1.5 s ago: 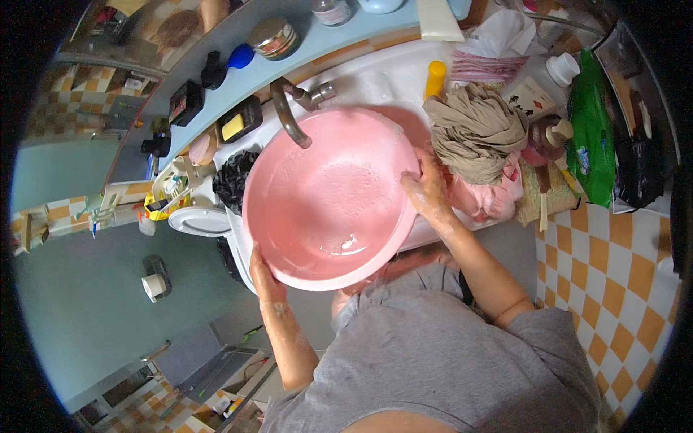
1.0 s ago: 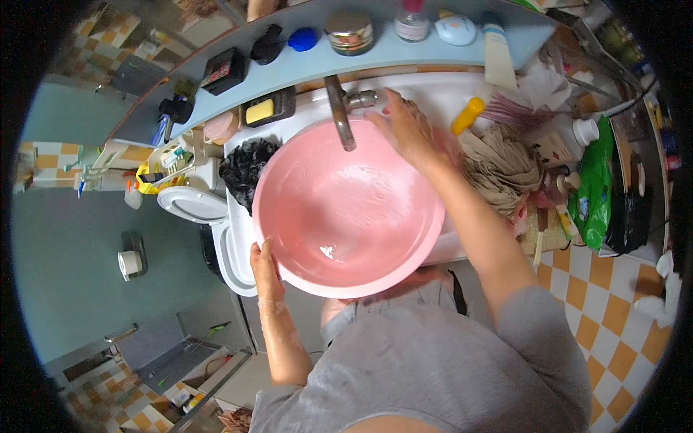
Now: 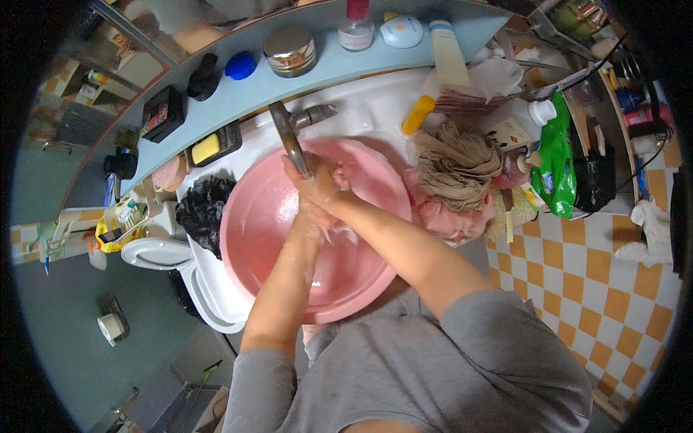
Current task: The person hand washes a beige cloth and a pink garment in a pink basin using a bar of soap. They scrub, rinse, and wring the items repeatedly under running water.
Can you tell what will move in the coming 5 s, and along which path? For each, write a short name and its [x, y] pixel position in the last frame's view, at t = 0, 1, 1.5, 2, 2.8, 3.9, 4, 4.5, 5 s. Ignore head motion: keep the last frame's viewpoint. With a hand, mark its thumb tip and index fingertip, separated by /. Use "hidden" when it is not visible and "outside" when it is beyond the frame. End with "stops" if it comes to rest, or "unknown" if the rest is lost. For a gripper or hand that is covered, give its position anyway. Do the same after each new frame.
pink plastic basin: [315, 229] [316, 229] [334, 220] [336, 219] [340, 220] [319, 215] [317, 214] [314, 218] [305, 226]
beige cloth: [455, 165] [455, 165] [445, 154] [429, 166] [328, 221] [329, 202] [337, 207] stops
white bar of soap: hidden hidden hidden hidden hidden [615, 150] [615, 150] [601, 134] [604, 138]
left hand: [304, 159]/[328, 161] [230, 253]/[220, 238] [246, 248]/[234, 236] [250, 244]/[241, 236] [255, 244]/[241, 237] [240, 239]/[230, 231] [239, 238]/[229, 229] [238, 244]/[227, 236] [230, 254]/[219, 249]
right hand: [272, 178]/[283, 191] [428, 161]/[437, 138] [454, 166]/[466, 136] [466, 180]/[493, 132] [281, 158]/[299, 166] [333, 227]/[326, 211] [361, 221]/[356, 202] [599, 132]/[601, 133] [582, 114]/[587, 113]

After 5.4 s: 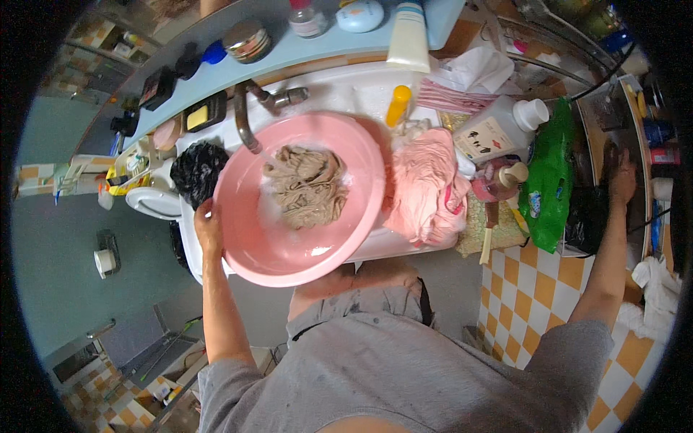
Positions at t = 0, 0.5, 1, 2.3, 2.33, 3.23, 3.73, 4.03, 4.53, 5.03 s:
beige cloth: [306, 186] [306, 186] [317, 178] [295, 213] [295, 213] [234, 208] [245, 200] [286, 166] [274, 153] [247, 194]
white bar of soap: [625, 183] [628, 190] [471, 249] [281, 198] [286, 193] [311, 145] [318, 202] [285, 222] [329, 195] [294, 243]
left hand: [215, 208]/[209, 203] [241, 203]/[241, 189] [323, 188]/[324, 162] [288, 176]/[302, 173] [291, 179]/[300, 174] [219, 209]/[234, 186] [209, 219]/[227, 174] [285, 223]/[287, 200] [233, 185]/[242, 177] [215, 182]/[223, 168]
right hand: [612, 157]/[621, 149] [625, 189]/[625, 160] [476, 244]/[470, 222] [279, 200]/[284, 182] [285, 197]/[290, 179] [301, 149]/[300, 123] [319, 170]/[318, 149] [334, 120]/[306, 107] [362, 107]/[349, 108] [287, 223]/[282, 183]

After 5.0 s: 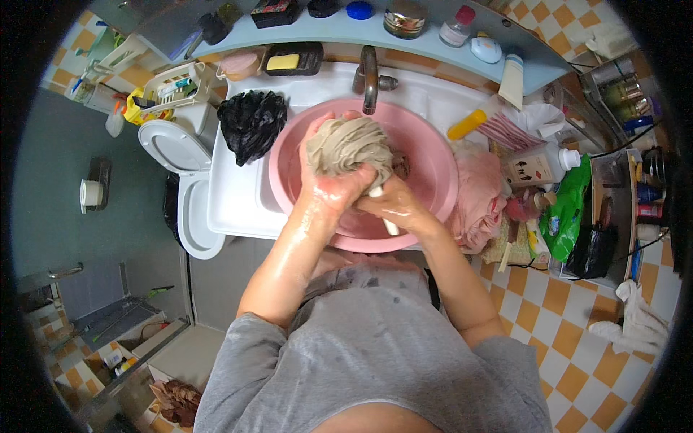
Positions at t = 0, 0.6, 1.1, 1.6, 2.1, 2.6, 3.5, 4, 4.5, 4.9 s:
beige cloth: [350, 149] [356, 157] [351, 161] [358, 156] [380, 155] [392, 175] [373, 158] [362, 173] [379, 154] [388, 157]
white bar of soap: [384, 211] [373, 202] [389, 135] [404, 132] [353, 174] [347, 180] [334, 193] [382, 137] [339, 187] [350, 154]
left hand: [324, 124]/[343, 113] [361, 140]/[389, 141] [385, 147]/[404, 144] [387, 149]/[407, 147] [379, 155]/[394, 150] [386, 135]/[411, 151] [371, 143]/[392, 148] [369, 141]/[391, 147] [372, 142]/[391, 150] [373, 137]/[388, 141]
right hand: [365, 194]/[366, 154] [366, 187]/[367, 166] [377, 140]/[386, 120] [385, 141]/[394, 125] [391, 139]/[402, 123] [413, 140]/[402, 140] [338, 181]/[343, 162] [376, 140]/[388, 128] [343, 173]/[351, 155] [351, 155]/[357, 141]

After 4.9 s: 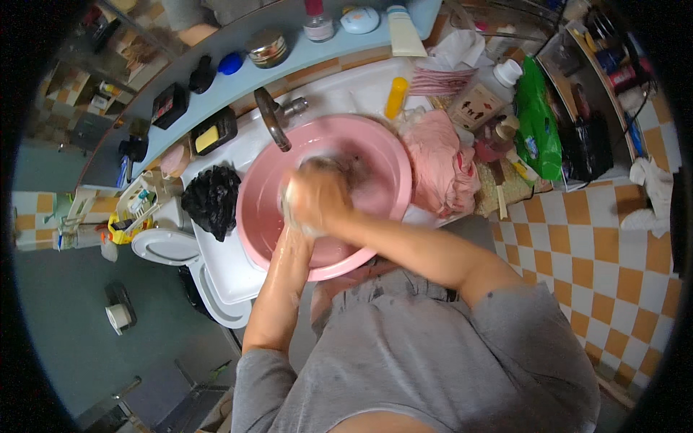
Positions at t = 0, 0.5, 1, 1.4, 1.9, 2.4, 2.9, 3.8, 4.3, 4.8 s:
beige cloth: [327, 176] [315, 181] [306, 179] [309, 185] [328, 183] [331, 203] [335, 186] [342, 184] [338, 202] [335, 191]
white bar of soap: [292, 193] [344, 145] [298, 227] [287, 238] [327, 209] [361, 185] [323, 196] hidden hidden [381, 176]
left hand: [302, 168]/[321, 161] [291, 168]/[310, 156] [294, 176]/[308, 166] [306, 170]/[319, 164] [305, 172]/[319, 168] [317, 176]/[327, 177] [305, 159]/[338, 169] [313, 154]/[348, 160] [317, 171]/[334, 164] [303, 163]/[326, 164]
right hand: [293, 193]/[293, 178] [331, 153]/[343, 142] [300, 222]/[297, 208] [287, 221]/[283, 203] [289, 198]/[292, 184] [312, 155]/[324, 154] [318, 211]/[313, 203] [300, 216]/[304, 210] [305, 172]/[310, 167] [346, 145]/[339, 151]

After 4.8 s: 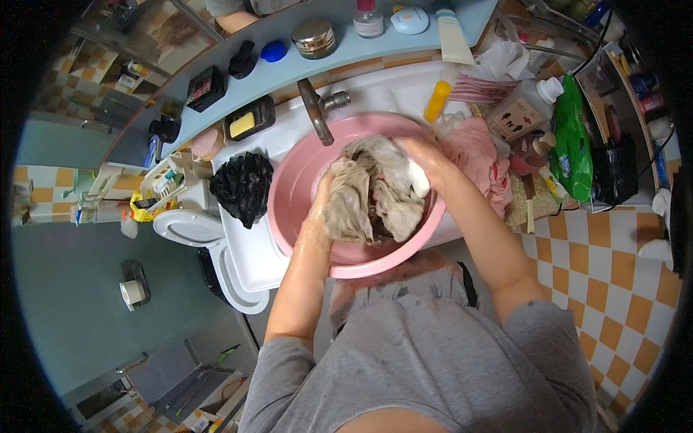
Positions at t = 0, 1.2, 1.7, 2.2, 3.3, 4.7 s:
beige cloth: [370, 189] [378, 182] [353, 190] [360, 178] [364, 174] [356, 180]
left hand: [341, 158]/[363, 161] [352, 157]/[379, 158] [336, 160]/[362, 159] [335, 157]/[361, 152] [352, 161]/[368, 158] [341, 170]/[359, 167]
right hand: [385, 144]/[377, 149] [322, 221]/[328, 209] [344, 149]/[352, 141] [324, 189]/[326, 176] [330, 192]/[330, 181] [344, 181]/[348, 172]

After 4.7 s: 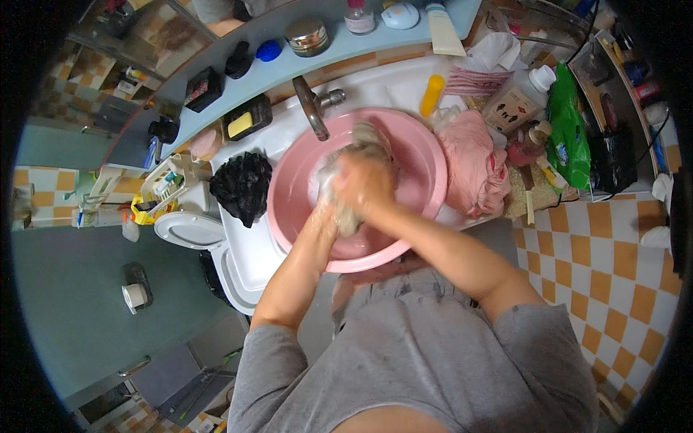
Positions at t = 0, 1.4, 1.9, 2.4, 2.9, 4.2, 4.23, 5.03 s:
beige cloth: [357, 173] [363, 191] [364, 183] [365, 183] [375, 177] [361, 169] [358, 168] [364, 171]
left hand: [343, 164]/[361, 161] [348, 163]/[365, 156] [333, 150]/[356, 146] [345, 151]/[363, 149] [357, 151]/[378, 149] [341, 160]/[356, 160] [347, 160]/[361, 160] [346, 147]/[382, 154]
right hand: [346, 174]/[350, 166] [335, 169]/[343, 161] [348, 159]/[349, 137] [327, 189]/[332, 182] [371, 136]/[366, 140] [327, 198]/[332, 185] [328, 199]/[332, 188] [343, 145]/[352, 144]

